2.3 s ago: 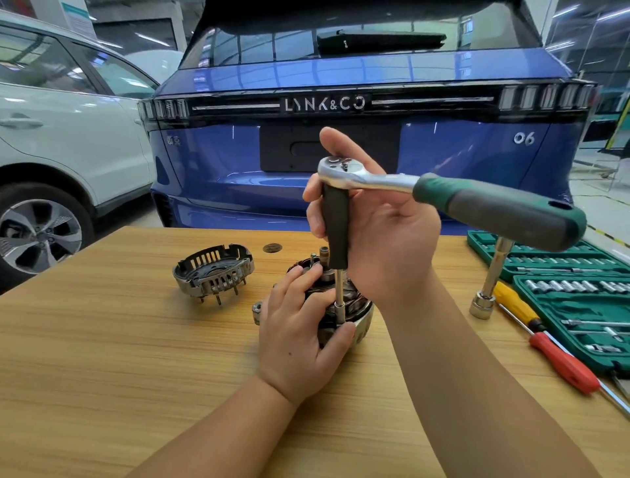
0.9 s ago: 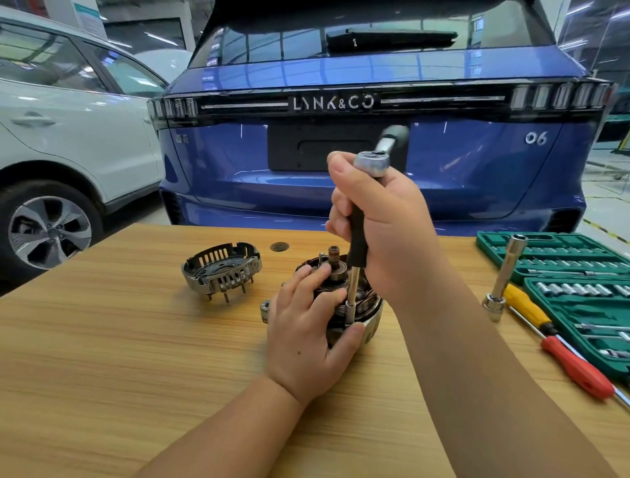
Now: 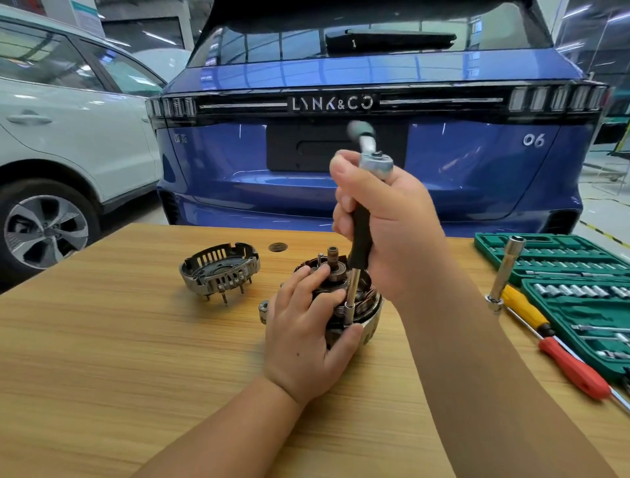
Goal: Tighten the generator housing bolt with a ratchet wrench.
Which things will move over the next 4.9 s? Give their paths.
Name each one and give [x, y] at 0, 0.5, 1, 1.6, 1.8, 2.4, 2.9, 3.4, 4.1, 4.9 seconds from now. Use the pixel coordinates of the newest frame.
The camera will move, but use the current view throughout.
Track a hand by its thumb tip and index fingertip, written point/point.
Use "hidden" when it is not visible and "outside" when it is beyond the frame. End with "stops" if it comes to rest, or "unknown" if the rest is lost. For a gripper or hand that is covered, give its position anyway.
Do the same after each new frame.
green-handled ratchet wrench with black socket extension: [374, 161] [397, 187] [404, 163] [356, 169] [396, 162] [331, 174] [369, 192] [377, 160] [333, 163] [326, 168]
right hand: [332, 170]/[331, 170] [357, 171]/[328, 141] [345, 176]/[342, 140] [329, 169]/[334, 159] [337, 174]/[336, 144] [341, 164]/[335, 156] [324, 194]/[327, 126] [339, 178]/[331, 165] [345, 161]/[339, 162] [342, 162]/[342, 152]

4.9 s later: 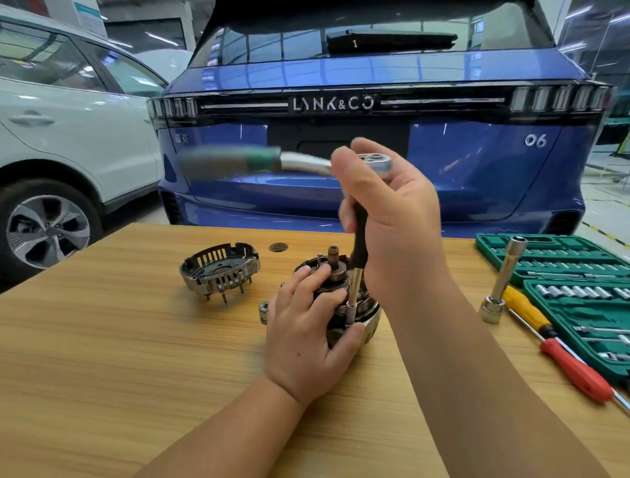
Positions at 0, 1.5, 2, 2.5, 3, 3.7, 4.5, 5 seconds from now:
green-handled ratchet wrench with black socket extension: [326, 167] [387, 186] [411, 163] [358, 196] [399, 173] [394, 158] [396, 159] [417, 177]
right hand: [341, 160]/[342, 151] [388, 155]/[330, 143] [346, 178]/[349, 139] [354, 166]/[312, 146] [326, 182]/[332, 136] [347, 169]/[344, 157] [345, 169]/[341, 158] [349, 163]/[352, 146]

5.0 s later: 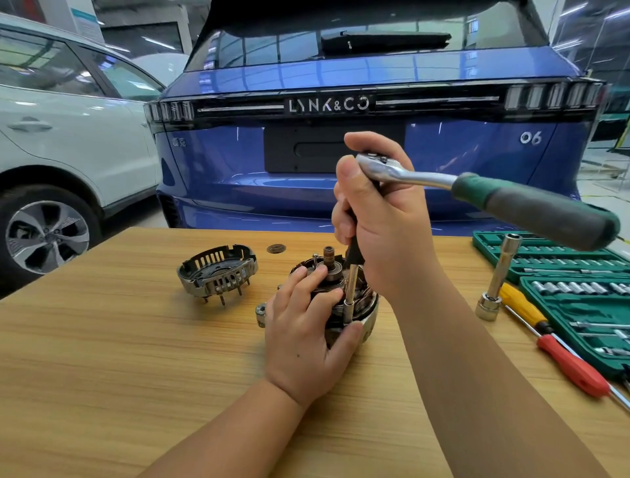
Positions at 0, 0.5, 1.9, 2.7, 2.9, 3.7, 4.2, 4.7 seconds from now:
green-handled ratchet wrench with black socket extension: [407, 176] [437, 161] [423, 173] [427, 170] [424, 169] [345, 150] [347, 152] [318, 164]
left hand: [354, 317]/[341, 295] [366, 328]/[346, 283] [347, 325]/[345, 284] [346, 324]/[345, 296] stops
right hand: [340, 165]/[342, 147] [358, 141]/[365, 120] [344, 153]/[346, 133] [409, 122]/[352, 134] [401, 131]/[349, 141] [347, 130]/[325, 148] [339, 142]/[330, 152] [302, 162]/[300, 149]

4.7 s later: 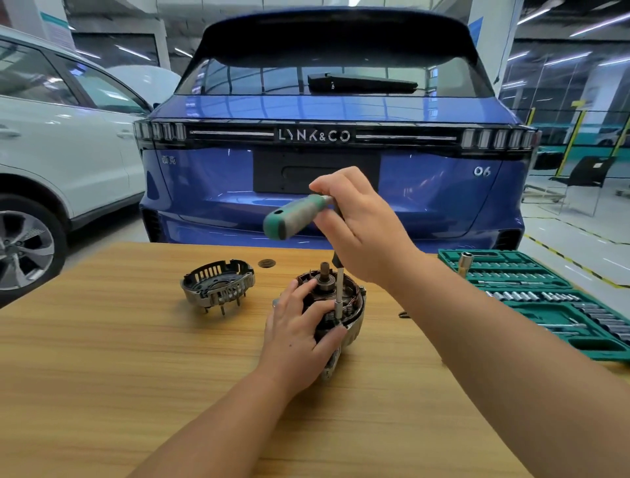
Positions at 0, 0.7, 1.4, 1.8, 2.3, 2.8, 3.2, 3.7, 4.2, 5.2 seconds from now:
green-handled ratchet wrench with black socket extension: [327, 201] [312, 188] [340, 197] [316, 201] [320, 183] [349, 202] [337, 212] [310, 196] [361, 192] [334, 202]
right hand: [318, 200]/[311, 188] [320, 189]/[329, 208] [339, 178]/[323, 176] [312, 203]/[315, 181] [322, 192]/[327, 208] [355, 182]/[345, 172] [336, 200]/[324, 191] [316, 190]/[315, 187] [357, 192]/[356, 208] [328, 198]/[326, 183]

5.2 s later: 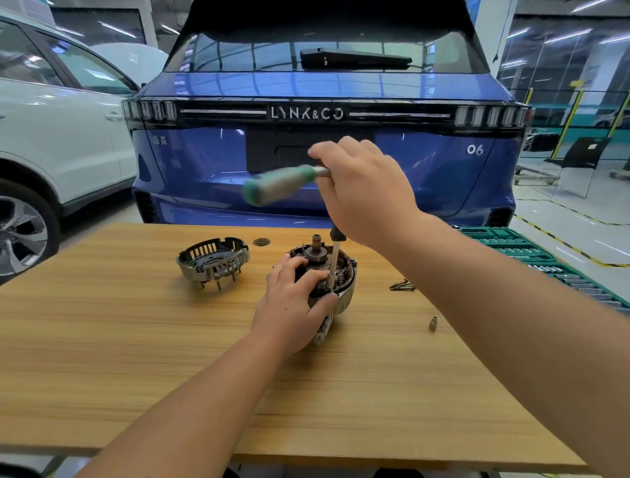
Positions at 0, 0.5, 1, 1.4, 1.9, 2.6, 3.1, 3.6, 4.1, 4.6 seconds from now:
green-handled ratchet wrench with black socket extension: [323, 172] [337, 168] [346, 179] [294, 164] [347, 168] [308, 172] [335, 163] [336, 168] [292, 171] [350, 171]
right hand: [317, 166]/[316, 152] [328, 160]/[321, 164] [328, 162]/[320, 152] [295, 156]/[305, 171] [338, 155]/[332, 162] [298, 171]/[303, 147] [330, 154]/[326, 171] [343, 141]/[341, 135] [289, 165]/[287, 150] [337, 160]/[332, 163]

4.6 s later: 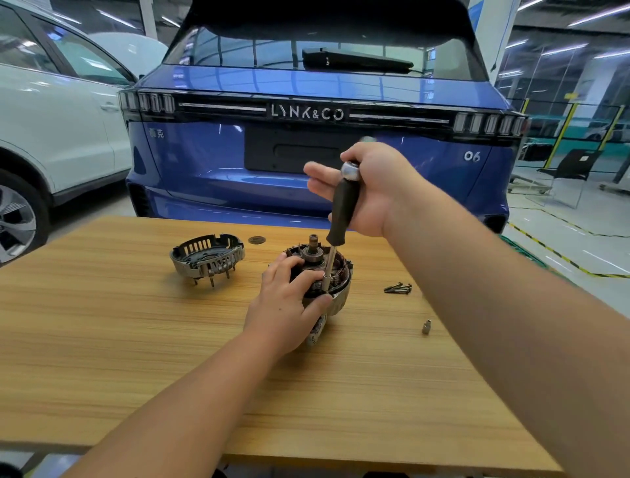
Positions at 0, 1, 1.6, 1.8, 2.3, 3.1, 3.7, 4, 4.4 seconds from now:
green-handled ratchet wrench with black socket extension: [350, 172] [300, 164] [350, 170] [363, 177] [311, 167] [349, 174] [305, 166] [320, 160] [361, 173]
right hand: [338, 160]/[333, 163] [304, 158]/[319, 180] [351, 151]/[352, 154] [344, 168]/[338, 152] [308, 164]/[306, 160] [351, 153]/[349, 144] [306, 160]/[314, 172] [321, 161]/[320, 178] [358, 153]/[356, 161]

